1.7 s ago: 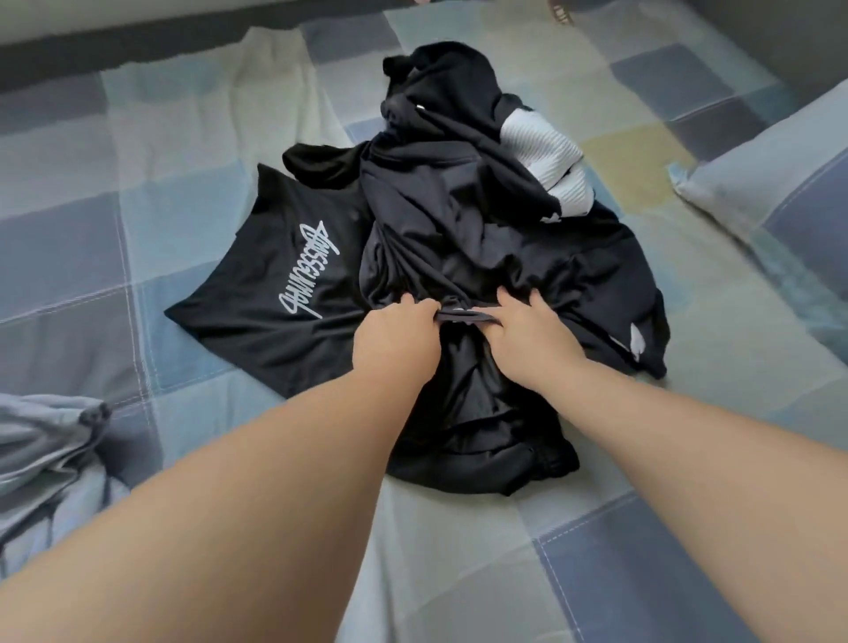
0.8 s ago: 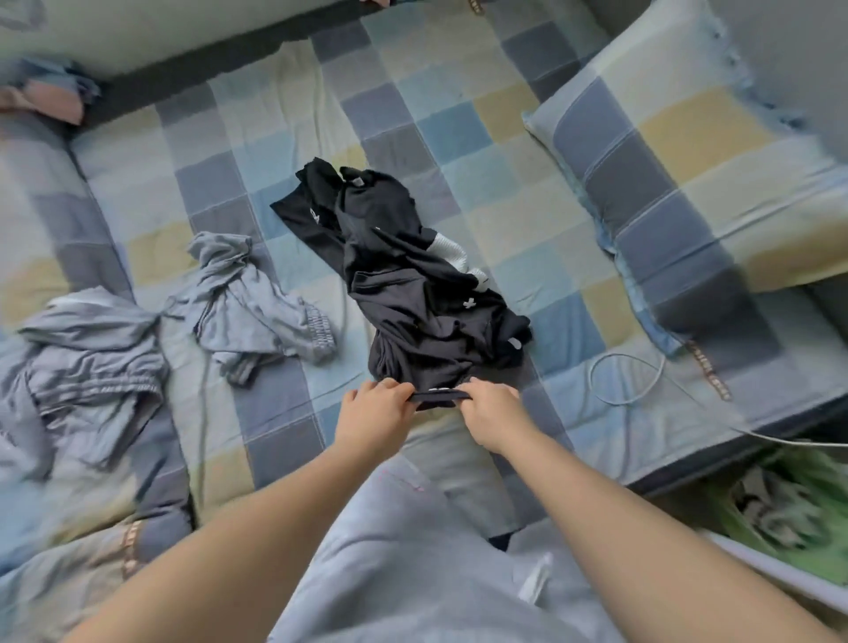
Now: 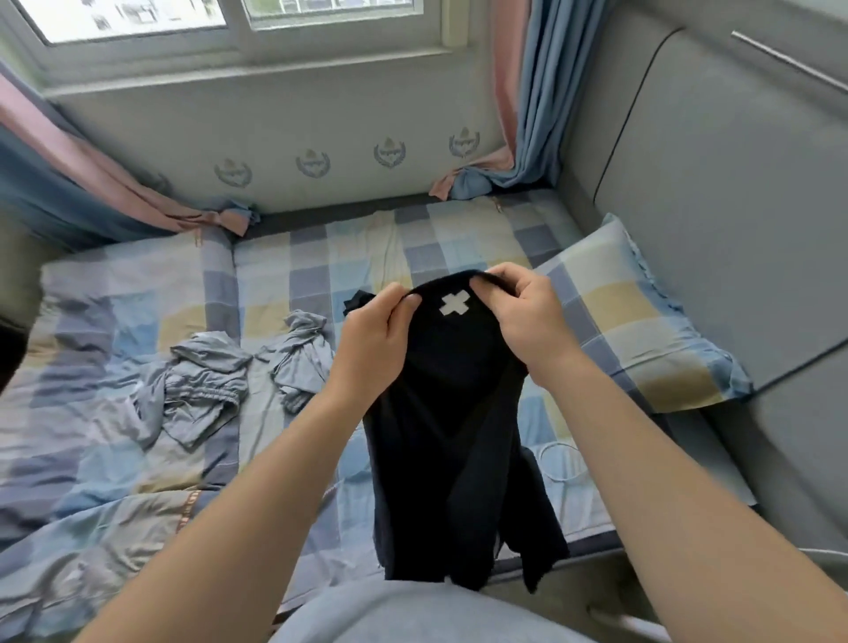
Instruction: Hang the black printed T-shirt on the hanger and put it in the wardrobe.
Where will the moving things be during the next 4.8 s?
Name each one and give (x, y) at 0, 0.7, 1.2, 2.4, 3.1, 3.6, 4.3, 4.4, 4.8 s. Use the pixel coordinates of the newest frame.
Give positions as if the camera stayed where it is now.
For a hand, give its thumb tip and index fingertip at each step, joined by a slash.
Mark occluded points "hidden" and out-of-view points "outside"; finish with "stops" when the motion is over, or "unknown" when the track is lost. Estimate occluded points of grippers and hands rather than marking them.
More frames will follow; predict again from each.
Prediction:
black printed T-shirt: (448, 424) (309, 415) (233, 468) (225, 438) (214, 451) (176, 417) (148, 439) (152, 439) (190, 408)
left hand: (412, 296)/(408, 323) (182, 267)/(200, 300) (193, 356)/(192, 355) (129, 321)/(141, 322) (267, 424)/(247, 390) (164, 337)/(174, 359) (105, 281)/(157, 291) (102, 275)/(149, 287) (75, 261)/(110, 268)
right hand: (471, 279)/(469, 293) (452, 406)/(444, 415) (331, 354)/(299, 350) (323, 367)/(327, 373) (162, 270)/(167, 277) (275, 258)/(287, 247) (177, 409)/(220, 387) (169, 419)/(213, 393) (282, 402)/(274, 413)

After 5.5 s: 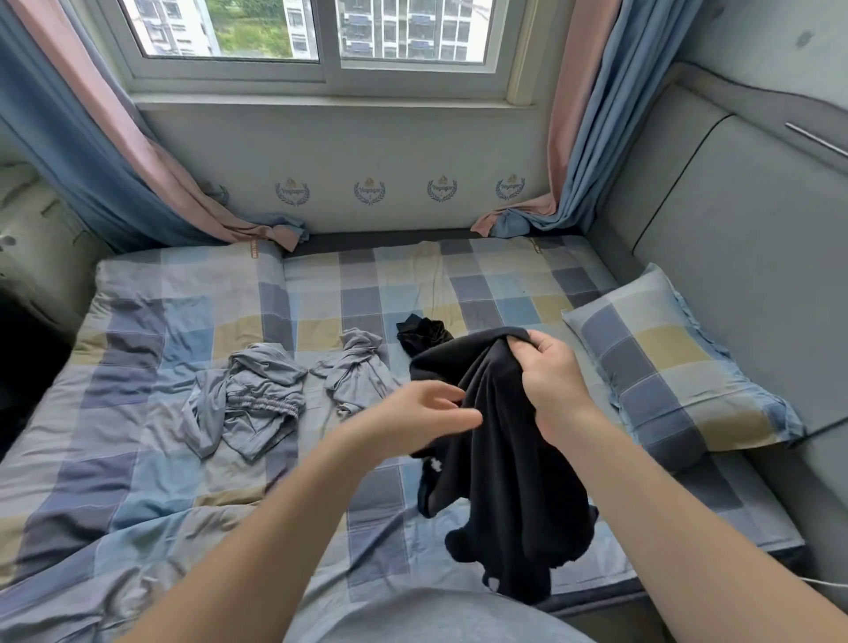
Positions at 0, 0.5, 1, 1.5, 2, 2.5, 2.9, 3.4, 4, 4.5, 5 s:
black printed T-shirt: (510, 457) (461, 430) (397, 410) (441, 445) (491, 459) (389, 417) (377, 447) (510, 434) (542, 458) (550, 550) outside
left hand: (487, 414)/(468, 391) (444, 369)/(458, 377) (393, 314)/(403, 325) (376, 313)/(394, 313) (457, 420)/(465, 427) (402, 316)/(423, 310) (391, 308)/(410, 304) (458, 384)/(446, 377) (494, 381)/(509, 377) (550, 402)/(569, 420) outside
right hand: (511, 337)/(490, 342) (513, 318)/(507, 304) (387, 461)/(414, 417) (480, 382)/(470, 402) (517, 344)/(500, 348) (498, 362)/(496, 360) (425, 442)/(415, 450) (520, 302)/(515, 316) (586, 386)/(590, 379) (836, 623)/(803, 592) outside

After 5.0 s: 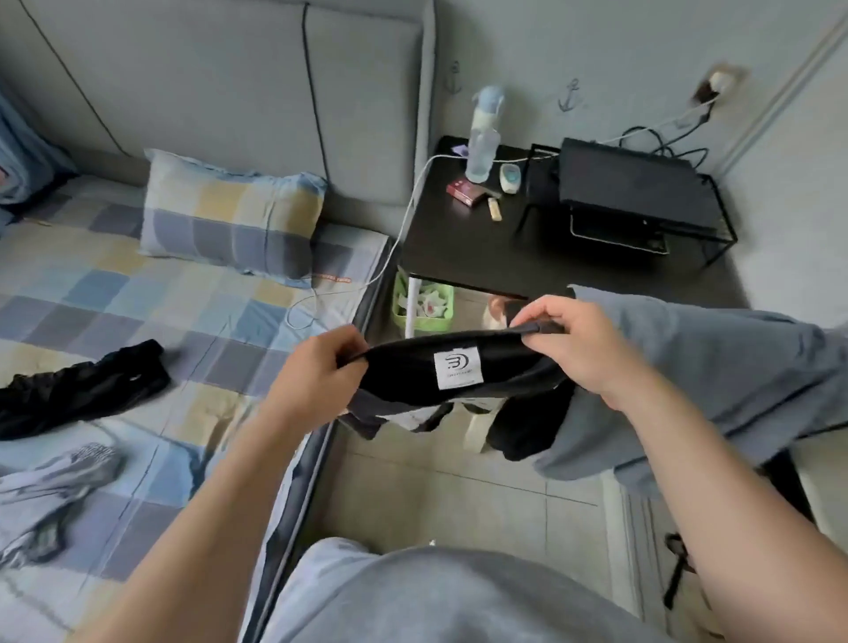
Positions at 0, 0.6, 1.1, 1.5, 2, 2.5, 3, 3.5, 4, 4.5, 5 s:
black printed T-shirt: (444, 384) (788, 503) outside outside hidden hidden hidden hidden hidden hidden hidden
left hand: (353, 362)/(363, 365) (744, 348)/(759, 365) outside unknown
right hand: (524, 341)/(512, 334) outside outside unknown

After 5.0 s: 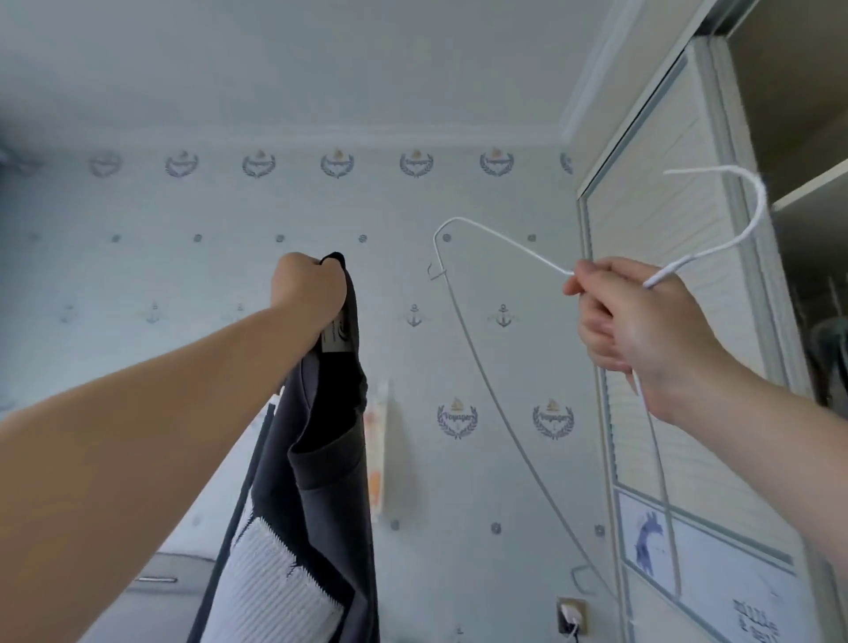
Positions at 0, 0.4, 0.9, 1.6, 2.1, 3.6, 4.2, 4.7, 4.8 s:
black printed T-shirt: (305, 510) outside outside hidden hidden hidden hidden hidden hidden
white wire hanger: (576, 378) (265, 498) outside hidden hidden hidden hidden hidden hidden
left hand: (322, 275)/(310, 274) (40, 327)/outside outside unknown
right hand: (580, 267)/(576, 294) (290, 367)/(272, 402) outside unknown

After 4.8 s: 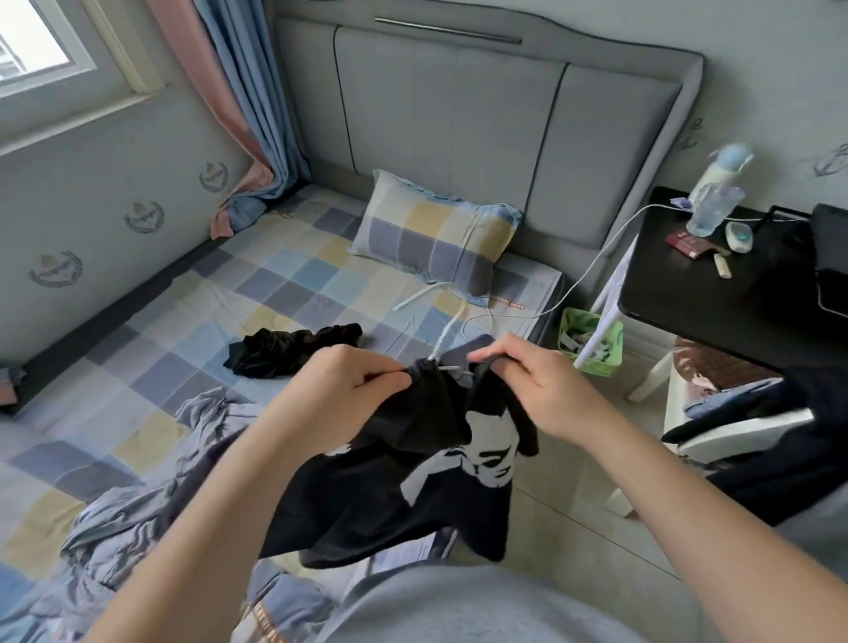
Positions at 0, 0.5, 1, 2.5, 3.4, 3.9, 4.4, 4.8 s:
black printed T-shirt: (404, 464) (490, 444) (489, 470) (478, 497) (475, 507) (451, 487) (463, 486) (464, 490)
white wire hanger: (431, 371) (518, 367) (532, 370) (552, 399) (509, 408) (496, 402) (510, 395) (507, 394)
left hand: (406, 371)/(417, 380) (365, 366)/(373, 355) (373, 371)/(373, 333) (278, 374)/(298, 355) (386, 387)/(391, 378) (374, 392)/(391, 389) (324, 396)/(340, 371) (325, 405)/(346, 382)
right hand: (491, 359)/(472, 365) (514, 332)/(507, 349) (540, 328)/(538, 362) (546, 369)/(544, 402) (501, 386)/(498, 401) (484, 374)/(476, 383) (500, 364)/(496, 384) (499, 364)/(495, 384)

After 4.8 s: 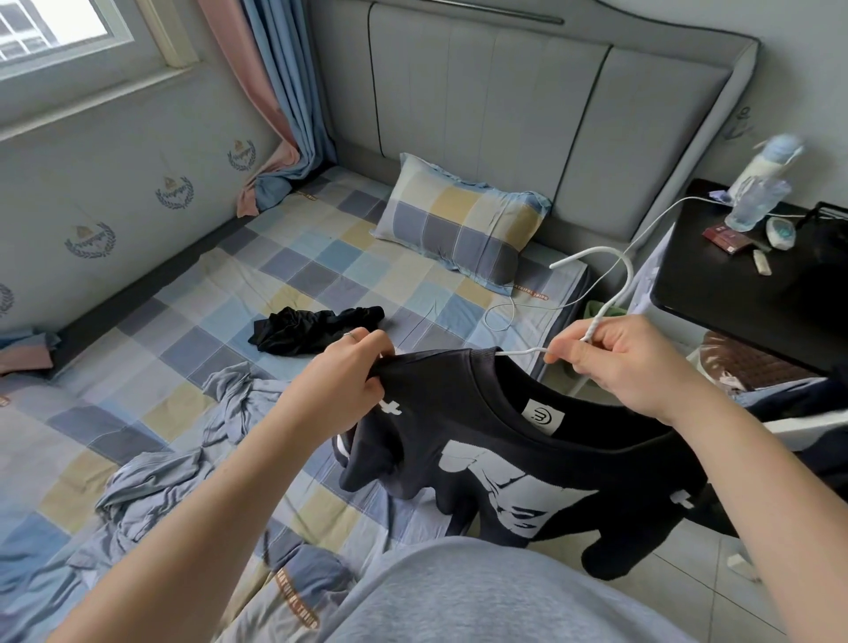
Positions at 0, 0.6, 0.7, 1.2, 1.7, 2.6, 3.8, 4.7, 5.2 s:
black printed T-shirt: (510, 464) (510, 469) (511, 465) (491, 441) (479, 418) (490, 405) outside hidden hidden
white wire hanger: (559, 371) (557, 380) (551, 378) (520, 349) (468, 311) (494, 298) outside hidden hidden
left hand: (370, 376)/(390, 355) (371, 369)/(411, 369) (400, 376)/(427, 384) (405, 343)/(416, 350) (352, 324)/(355, 329) (371, 307)/(399, 304) outside unknown
right hand: (552, 342)/(548, 361) (547, 354)/(536, 367) (538, 354)/(531, 367) (570, 383)/(559, 344) (602, 363)/(609, 366) (667, 363)/(704, 339) outside unknown

